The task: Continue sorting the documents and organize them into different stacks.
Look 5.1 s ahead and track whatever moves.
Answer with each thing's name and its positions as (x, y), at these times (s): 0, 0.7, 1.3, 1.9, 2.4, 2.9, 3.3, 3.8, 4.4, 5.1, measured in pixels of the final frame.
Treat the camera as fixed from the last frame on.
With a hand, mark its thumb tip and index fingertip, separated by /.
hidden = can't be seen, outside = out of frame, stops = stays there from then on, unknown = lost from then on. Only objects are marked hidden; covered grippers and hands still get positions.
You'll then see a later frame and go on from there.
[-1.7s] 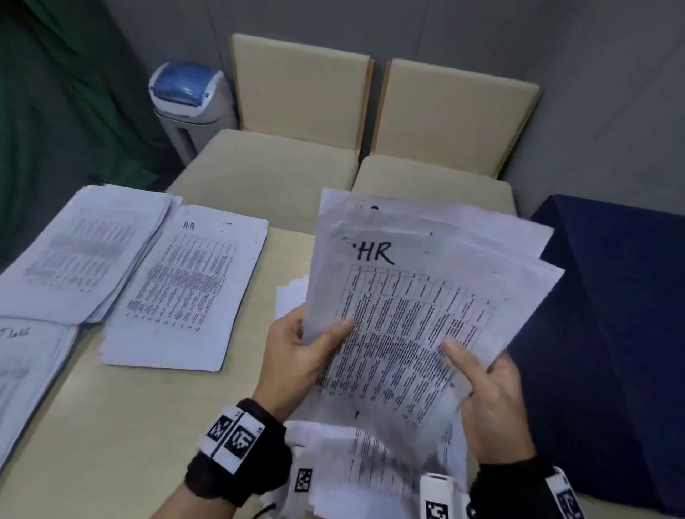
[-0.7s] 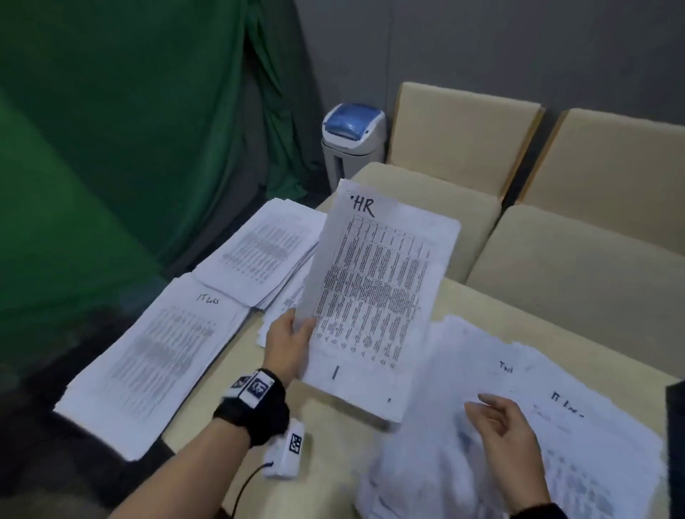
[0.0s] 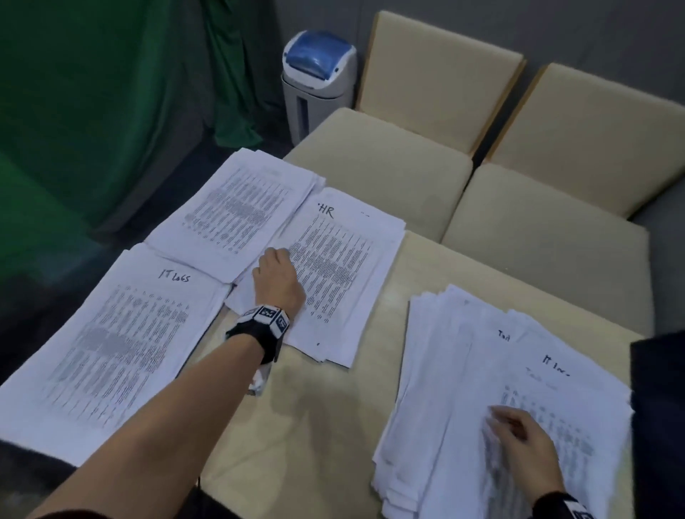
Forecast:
thin bundle of sheets with faint Task List heading: (524, 449) (505, 462) (528, 463) (516, 495) (436, 423) (228, 448) (220, 452) (249, 447) stops
left hand: (291, 285)/(285, 259) (479, 410)/(461, 400) (437, 396)/(429, 402) (454, 432)/(467, 428) (399, 400)/(391, 383) (167, 428)/(156, 417) (275, 389)/(262, 368) (446, 403)/(432, 385) (458, 425)/(449, 424) (431, 416)/(415, 413)
right hand: (489, 423)/(490, 415) (565, 457)/(610, 471) (627, 468)/(610, 467) (596, 468)/(598, 459) (512, 436)/(533, 414) (502, 438)/(520, 428) (531, 438)/(574, 451) (596, 465)/(601, 501) (617, 510)/(618, 517) (612, 491)/(610, 487)

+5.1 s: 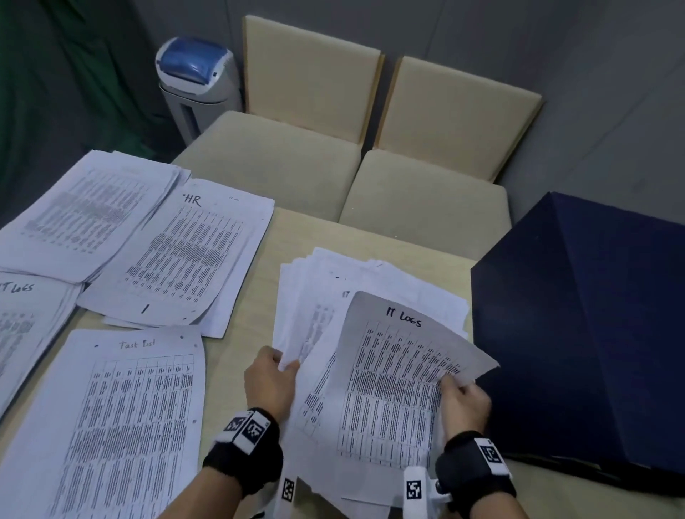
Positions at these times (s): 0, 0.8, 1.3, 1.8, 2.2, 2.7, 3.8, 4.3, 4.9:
bundle of printed sheets headed IT Logs: (391, 391) (404, 396) (404, 385) (407, 404) (386, 400) (391, 381) (375, 377) (369, 404) (431, 398)
left hand: (297, 361)/(283, 362) (314, 314)/(309, 325) (325, 315)/(346, 353) (325, 353)/(275, 330) (290, 335)/(279, 340) (320, 333)/(310, 350) (309, 328)/(303, 335) (345, 366)/(340, 360) (366, 384)/(335, 359)
right hand: (445, 380)/(442, 377) (445, 382)/(449, 375) (419, 373)/(419, 364) (428, 391)/(421, 383) (425, 371)/(415, 362) (431, 385)/(433, 379) (420, 385)/(414, 374) (425, 359)/(436, 341) (425, 366)/(426, 354)

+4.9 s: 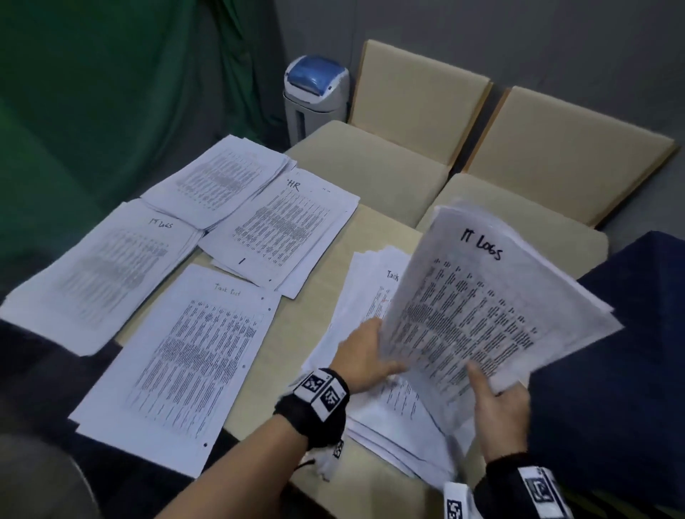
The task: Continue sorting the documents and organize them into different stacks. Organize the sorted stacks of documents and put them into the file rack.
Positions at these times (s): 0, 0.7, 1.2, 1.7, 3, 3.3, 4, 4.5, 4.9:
thin bundle of sheets with faint Task List heading: (184, 362) (200, 339) (194, 335) stops
bundle of printed sheets headed IT Logs: (476, 316) (330, 240) (112, 232) (93, 270) hidden (135, 271) stops
thick bundle of sheets with bold Task List heading: (380, 369) (380, 369) (380, 369) (380, 369) (380, 369) (380, 369) (397, 348) (417, 365) (424, 366)
left hand: (412, 364)/(388, 337) (239, 350)/(224, 309) outside/(33, 261) (30, 315)/(28, 314) unknown
right hand: (472, 361)/(476, 352) (355, 259)/(360, 244) (172, 249)/(203, 234) (231, 292)/(230, 289) unknown

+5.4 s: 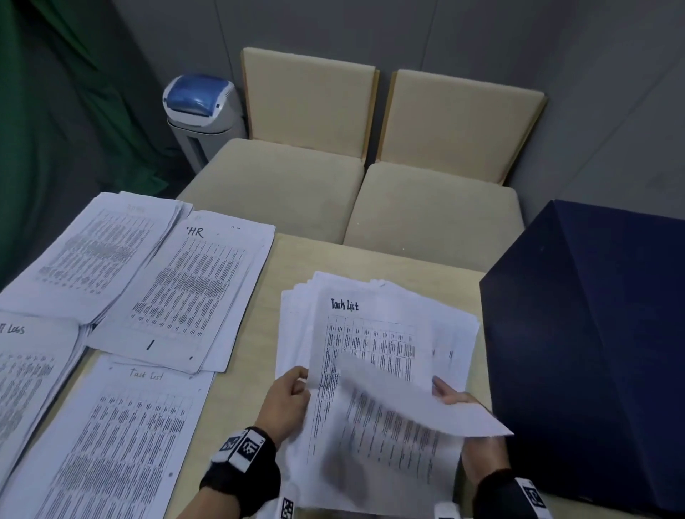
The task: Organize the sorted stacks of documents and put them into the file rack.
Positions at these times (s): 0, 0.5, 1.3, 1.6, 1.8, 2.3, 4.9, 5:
thick bundle of sheets with bold Task List heading: (385, 419) (391, 433) (385, 422) (386, 411) (389, 403) (394, 390) (385, 397) (383, 394)
left hand: (301, 397)/(313, 391) (337, 367)/(305, 352) (301, 375)/(278, 372) (312, 373)/(301, 366) (320, 376)/(326, 361) (331, 289)/(327, 279) (316, 312)/(337, 328) (312, 327)/(330, 337)
right hand: (443, 398)/(433, 390) (478, 369)/(464, 365) (425, 403)/(425, 402) (432, 391)/(423, 376) (435, 385)/(438, 391) (433, 391)/(429, 379) unknown

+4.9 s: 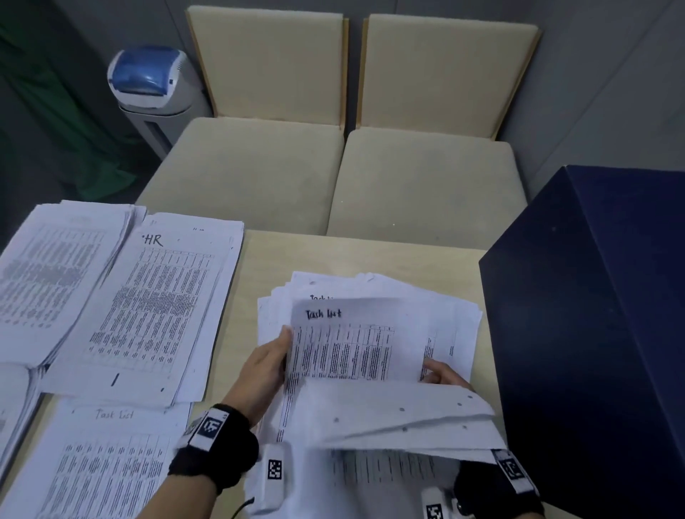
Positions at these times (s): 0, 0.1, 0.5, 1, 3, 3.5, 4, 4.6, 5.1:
thick bundle of sheets with bold Task List heading: (380, 423) (378, 417) (378, 416) (380, 414) (386, 416) (384, 414) (381, 412) (384, 398) (381, 410)
left hand: (292, 330)/(320, 342) (291, 346)/(313, 352) (292, 351)/(318, 361) (299, 354)/(309, 359) (334, 352)/(324, 348) (312, 308)/(299, 279) (319, 297)/(319, 300) (314, 299)/(282, 312) (299, 298)/(288, 290)

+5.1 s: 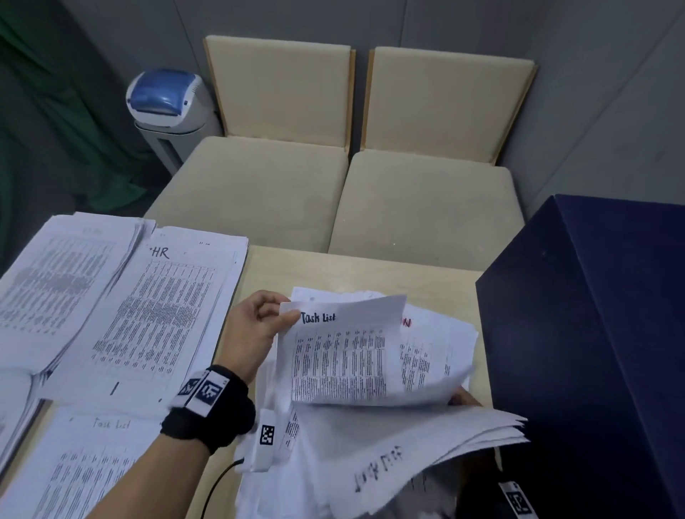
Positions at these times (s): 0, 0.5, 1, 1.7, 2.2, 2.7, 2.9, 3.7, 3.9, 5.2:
thick bundle of sheets with bold Task List heading: (375, 428) (376, 427) (372, 430) (358, 427) (358, 444) (389, 423) (374, 429) (359, 450) (344, 426) outside
left hand: (299, 313)/(288, 305) (336, 354)/(302, 346) (324, 364)/(288, 355) (294, 276)/(260, 311) (318, 322)/(281, 355) (308, 460)/(307, 413) (319, 416)/(314, 406) (292, 427)/(272, 365) (280, 381)/(261, 345) outside
right hand: (473, 406)/(465, 379) (411, 377)/(418, 378) (410, 362)/(420, 377) (419, 399)/(414, 393) (402, 395)/(389, 386) (434, 417)/(461, 382) (427, 422)/(431, 391) (402, 443)/(416, 407) (403, 414)/(404, 392) (216, 477)/(223, 470)

